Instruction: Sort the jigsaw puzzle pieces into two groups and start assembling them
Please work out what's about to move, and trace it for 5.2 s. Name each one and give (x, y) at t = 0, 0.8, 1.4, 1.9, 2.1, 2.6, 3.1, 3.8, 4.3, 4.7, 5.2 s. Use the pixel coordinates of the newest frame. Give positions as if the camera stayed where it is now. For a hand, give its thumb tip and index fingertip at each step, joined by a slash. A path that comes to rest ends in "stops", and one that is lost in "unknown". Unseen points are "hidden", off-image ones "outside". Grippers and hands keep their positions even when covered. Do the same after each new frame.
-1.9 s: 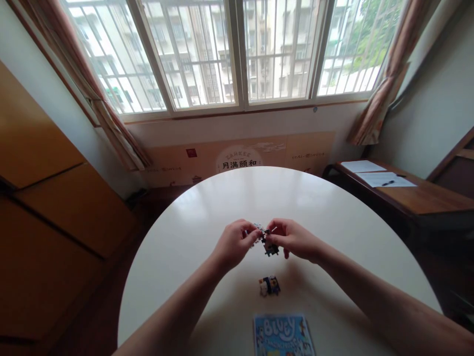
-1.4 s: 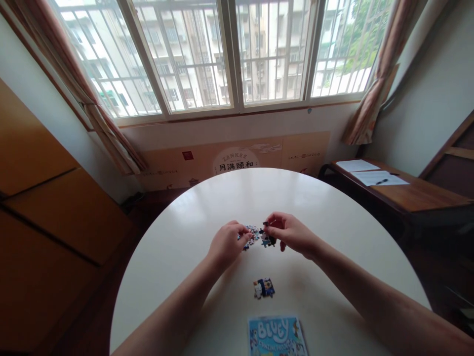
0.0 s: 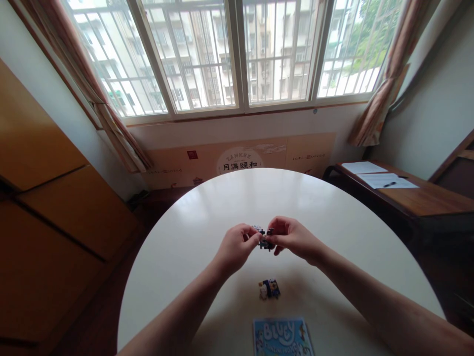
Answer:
dark section of joined puzzle pieces: (267, 240) (265, 238) (265, 240) (264, 242) (264, 241) (264, 243) (263, 244) (266, 240) (267, 237) (268, 236) (274, 231)
left hand: (262, 235)/(258, 243) (260, 234)/(258, 242) (263, 236)/(260, 241) (262, 235)/(257, 239) (261, 235)/(257, 238) (263, 234)/(257, 238) (263, 236)/(257, 240) (263, 231)/(257, 237) (265, 232)/(261, 236) (265, 231)/(261, 236) (255, 229)/(254, 232)
right hand: (263, 240)/(270, 236) (262, 239)/(269, 236) (263, 245)/(269, 240) (268, 244)/(267, 242) (270, 244)/(267, 242) (269, 243)/(270, 248) (268, 245)/(270, 254) (263, 243)/(271, 239) (262, 241)/(271, 238) (264, 240)/(273, 236) (272, 231)/(279, 228)

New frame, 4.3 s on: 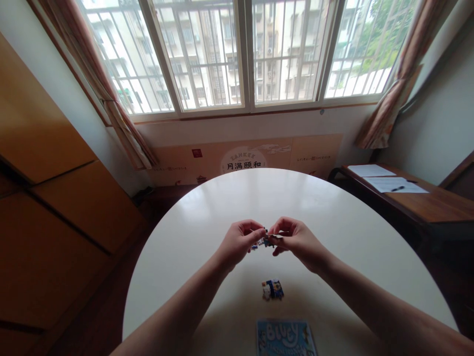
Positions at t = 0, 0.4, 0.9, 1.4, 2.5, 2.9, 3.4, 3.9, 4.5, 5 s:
dark section of joined puzzle pieces: (272, 237) (273, 236) (278, 231) (279, 233) (272, 237) (272, 236) (274, 233) (270, 235) (274, 227) (268, 236)
left hand: (270, 231)/(265, 236) (270, 231)/(265, 236) (259, 228)/(258, 232) (254, 230)/(256, 231) (266, 238)/(267, 240) (263, 235)/(262, 239) (253, 234)/(255, 236) (268, 238)/(267, 245) (253, 231)/(254, 237) (250, 228)/(249, 232)
right hand: (267, 241)/(276, 238) (269, 239)/(278, 236) (277, 231)/(284, 228) (274, 234)/(279, 231) (271, 236)/(271, 232) (271, 233)/(271, 230) (272, 233)/(272, 230) (269, 234)/(271, 232) (274, 228)/(271, 225) (268, 235)/(262, 235)

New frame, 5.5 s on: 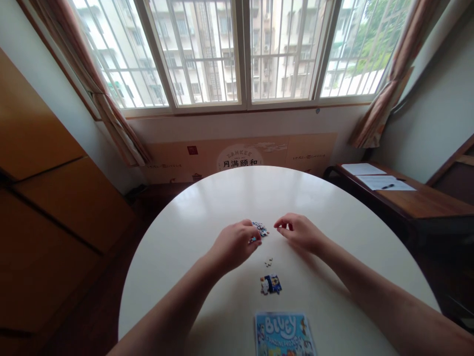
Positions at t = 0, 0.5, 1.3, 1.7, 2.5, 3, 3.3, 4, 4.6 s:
blue, white and orange joined puzzle section: (270, 284) (270, 284) (270, 284) (270, 284) (270, 281) (270, 277) (270, 277) (269, 266) (268, 249)
left hand: (259, 243)/(261, 245) (254, 246)/(251, 250) (254, 261)/(253, 264) (257, 279)/(252, 279) (263, 290)/(247, 288) (260, 283)/(249, 281) (261, 282)/(250, 281) (262, 267)/(262, 269) (265, 248)/(260, 250)
right hand: (280, 229)/(275, 230) (273, 263)/(268, 265) (279, 226)/(275, 225) (276, 236)/(267, 236) (283, 285)/(278, 280) (282, 284)/(275, 275) (280, 286)/(276, 274) (275, 267)/(276, 262) (273, 250)/(274, 253)

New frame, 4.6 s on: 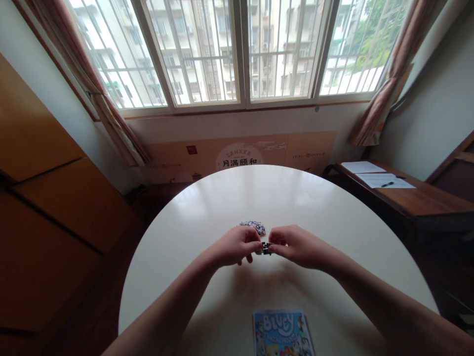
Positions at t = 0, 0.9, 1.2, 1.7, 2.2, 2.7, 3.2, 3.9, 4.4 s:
blue, white and orange joined puzzle section: (266, 248) (265, 243) (269, 243) (268, 243) (265, 236) (264, 237) (264, 236) (243, 225) (241, 220)
left hand: (263, 247)/(259, 249) (260, 241)/(255, 244) (255, 240)/(250, 247) (247, 233)/(244, 237) (263, 239)/(260, 243) (263, 238)/(260, 245) (261, 238)/(262, 242) (244, 226)/(244, 231) (241, 219)/(241, 225)
right hand: (272, 249)/(273, 252) (269, 246)/(270, 249) (271, 244)/(271, 247) (270, 244)/(271, 247) (265, 236)/(267, 239) (264, 235)/(265, 238) (266, 232)/(265, 235) (270, 228)/(263, 223) (272, 259)/(262, 261)

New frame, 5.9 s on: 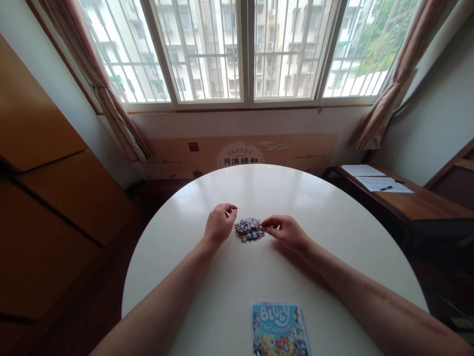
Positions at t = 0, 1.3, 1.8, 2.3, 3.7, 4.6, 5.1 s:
blue Bluey picture sheet: (279, 332) (279, 332) (279, 332) (279, 332) (266, 332) (179, 250) (156, 236)
pile of loose puzzle pieces: (250, 229) (220, 226) (191, 214) (188, 203) stops
left hand: (235, 211)/(237, 210) (174, 200)/(181, 202) (140, 208)/(158, 204) (147, 205)/(161, 208) outside/(273, 301) (172, 268)/(192, 251) (167, 245)/(173, 237)
right hand: (262, 228)/(260, 228) (218, 238)/(217, 212) (186, 223)/(188, 203) (188, 199)/(194, 186) (277, 214)/(270, 213) (278, 214)/(271, 214) (279, 205)/(279, 223)

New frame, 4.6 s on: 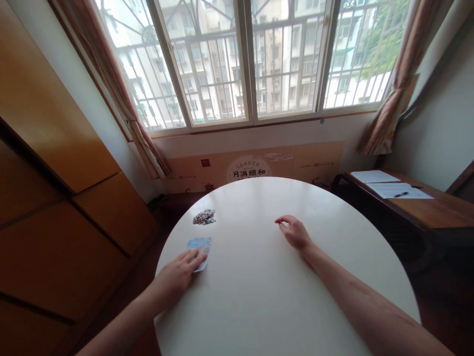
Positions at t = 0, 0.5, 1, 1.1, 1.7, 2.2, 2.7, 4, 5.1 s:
blue Bluey picture sheet: (197, 256) (179, 245) stops
left hand: (192, 271)/(207, 257) (188, 252)/(191, 245) (245, 221)/(240, 237) (246, 222)/(238, 236) (239, 219)/(234, 224) (237, 218)/(233, 210) (237, 217)/(232, 209) (237, 219)/(234, 210) (238, 221)/(238, 211)
right hand: (281, 224)/(275, 224) (281, 216)/(281, 233) (276, 219)/(276, 220) (279, 216)/(277, 228) (279, 210)/(279, 224) (285, 205)/(284, 219) (284, 205)/(283, 219) (284, 208)/(285, 220) (296, 207)/(292, 203)

